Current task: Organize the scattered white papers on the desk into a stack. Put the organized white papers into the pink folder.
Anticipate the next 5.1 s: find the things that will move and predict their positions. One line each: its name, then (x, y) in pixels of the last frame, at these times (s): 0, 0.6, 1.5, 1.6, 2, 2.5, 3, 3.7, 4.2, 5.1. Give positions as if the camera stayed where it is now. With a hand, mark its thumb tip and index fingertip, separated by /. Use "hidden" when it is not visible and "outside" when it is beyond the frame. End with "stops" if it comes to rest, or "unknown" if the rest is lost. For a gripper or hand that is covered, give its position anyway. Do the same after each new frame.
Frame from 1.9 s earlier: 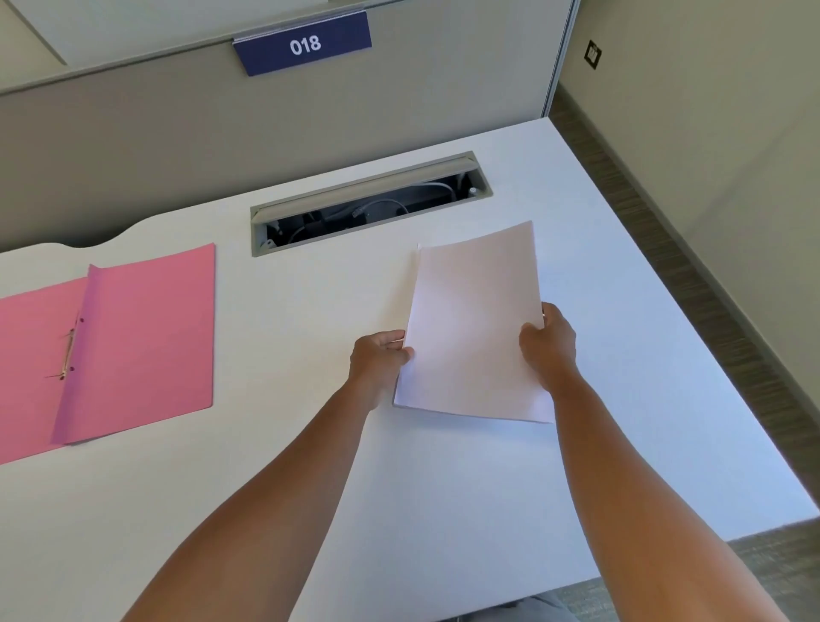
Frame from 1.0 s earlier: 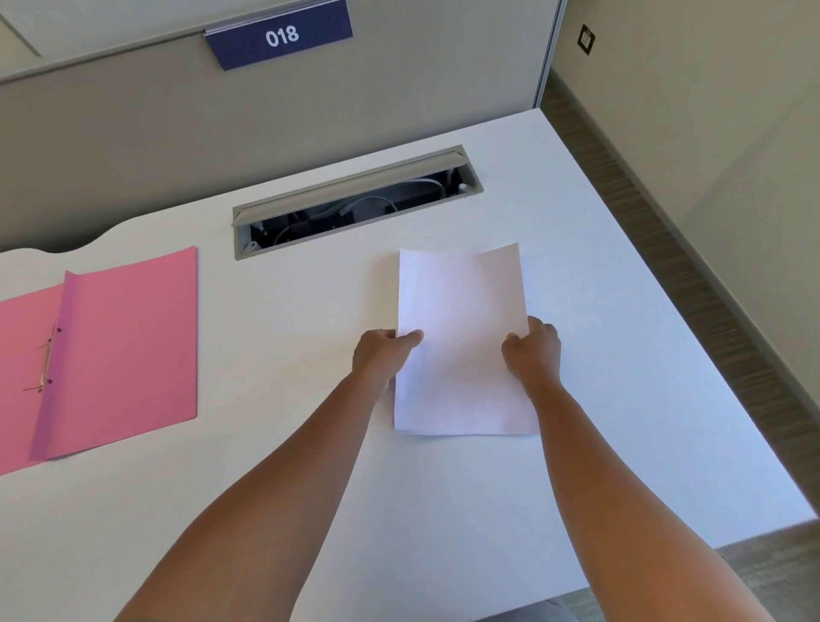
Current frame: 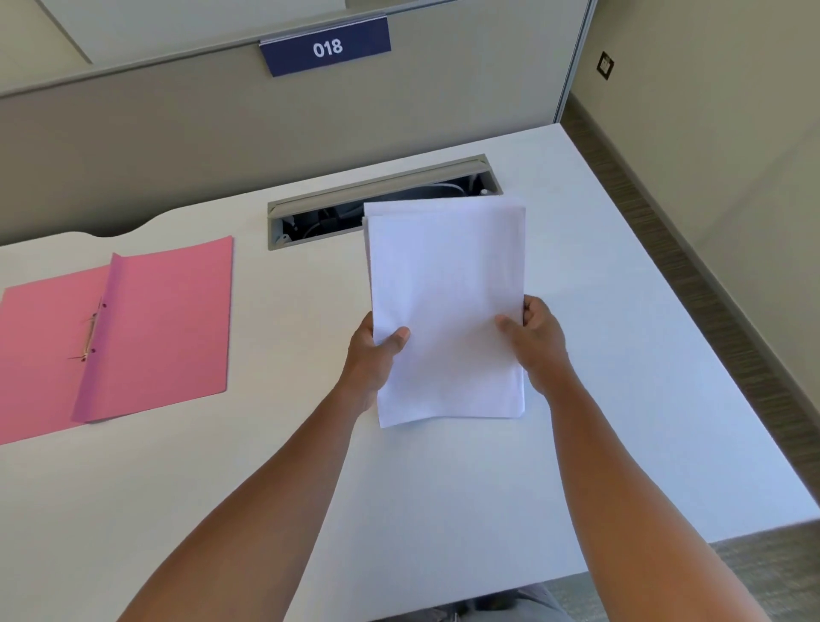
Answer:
stack of white papers: (447, 312) (434, 270) (437, 276) (437, 276) (437, 275) (443, 280) (495, 322) (527, 357) (541, 352) (541, 352)
left hand: (405, 330)/(402, 313) (382, 280)/(370, 279) (363, 205)/(339, 207) (383, 234)/(354, 223) (372, 328)/(377, 312) (370, 338)/(371, 349) (440, 366)/(449, 358) (475, 389)/(471, 390) (363, 374)/(363, 377) (150, 389)/(127, 394)
right hand: (501, 318)/(508, 303) (495, 303)/(502, 287) (493, 301)/(504, 285) (495, 304)/(503, 288) (504, 320)/(504, 306) (520, 334)/(515, 325) (579, 356)/(560, 340) (601, 369)/(611, 343) (497, 341)/(496, 323) (304, 389)/(302, 370)

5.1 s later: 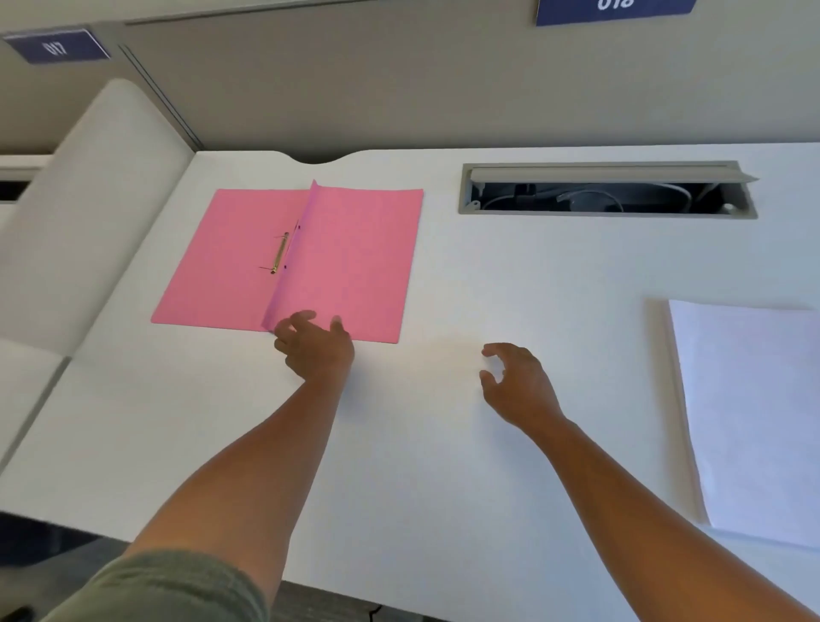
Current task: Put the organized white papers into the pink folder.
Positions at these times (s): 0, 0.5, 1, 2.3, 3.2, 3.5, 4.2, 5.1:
pink folder: (292, 260) (290, 260) (338, 277) (494, 391) stops
left hand: (334, 320)/(312, 318) (283, 303)/(257, 303) (335, 336)/(346, 335) (488, 399)/(486, 398) (683, 414)/(661, 390) (705, 415)/(701, 411) (777, 424)/(696, 402) (720, 401)/(732, 375)
right hand: (486, 370)/(485, 348) (479, 363)/(478, 349) (513, 350)/(519, 334) (623, 405)/(631, 373) (818, 427)/outside outside outside outside

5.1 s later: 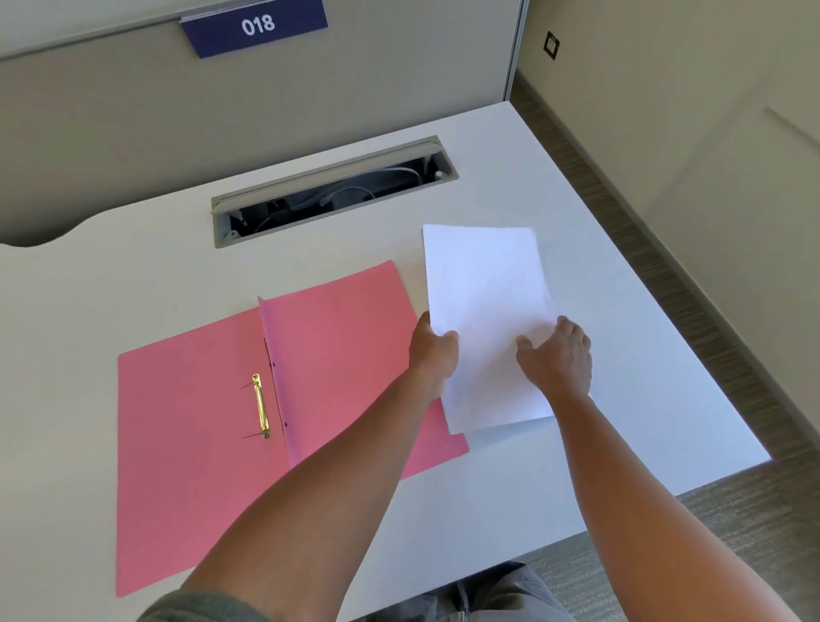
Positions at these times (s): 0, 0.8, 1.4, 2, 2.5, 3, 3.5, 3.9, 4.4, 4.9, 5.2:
stack of white papers: (493, 323) (391, 255) (366, 337) (353, 375) stops
left hand: (449, 336)/(452, 312) (343, 290)/(317, 265) (304, 357)/(306, 355) (283, 398)/(270, 406) (277, 388)/(270, 378) (264, 377)/(266, 384) (173, 431)/(140, 441) (138, 433)/(108, 466) (65, 425)/(110, 444) (191, 461)/(199, 468) (258, 391)/(275, 396)
right hand: (524, 336)/(563, 319) (461, 298)/(464, 283) (440, 333)/(419, 320) (426, 367)/(406, 360) (421, 373)/(408, 360) (420, 371)/(418, 340) (393, 365)/(399, 334) (379, 375)/(381, 349) (380, 374)/(382, 347) (385, 373)/(385, 356) (393, 343)/(387, 352)

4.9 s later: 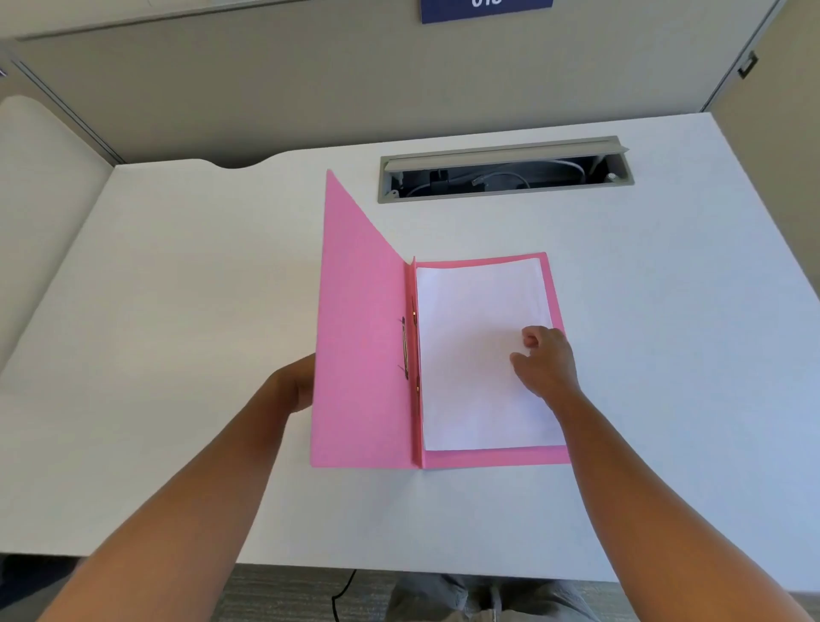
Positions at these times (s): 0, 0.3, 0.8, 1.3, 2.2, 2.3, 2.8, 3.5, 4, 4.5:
pink folder: (413, 355) (421, 356) (494, 358) (492, 363) (500, 357) (505, 356) (603, 361) (657, 339) (655, 317) (648, 320)
left hand: (352, 379)/(361, 387) (413, 338)/(418, 348) (450, 355)/(407, 337) (449, 356)/(417, 341) (469, 364)/(459, 346) (474, 361)/(464, 344) (552, 351)/(571, 345) (616, 328)/(615, 326) (613, 304)/(620, 298) (611, 304)/(615, 297)
right hand: (521, 358)/(522, 342) (541, 331)/(530, 339) (588, 312)/(550, 345) (570, 358)/(570, 349) (584, 361)/(582, 345) (597, 364)/(586, 348) (730, 376)/(709, 361) (797, 335)/(791, 317) (791, 309)/(789, 290) (776, 310)/(769, 300)

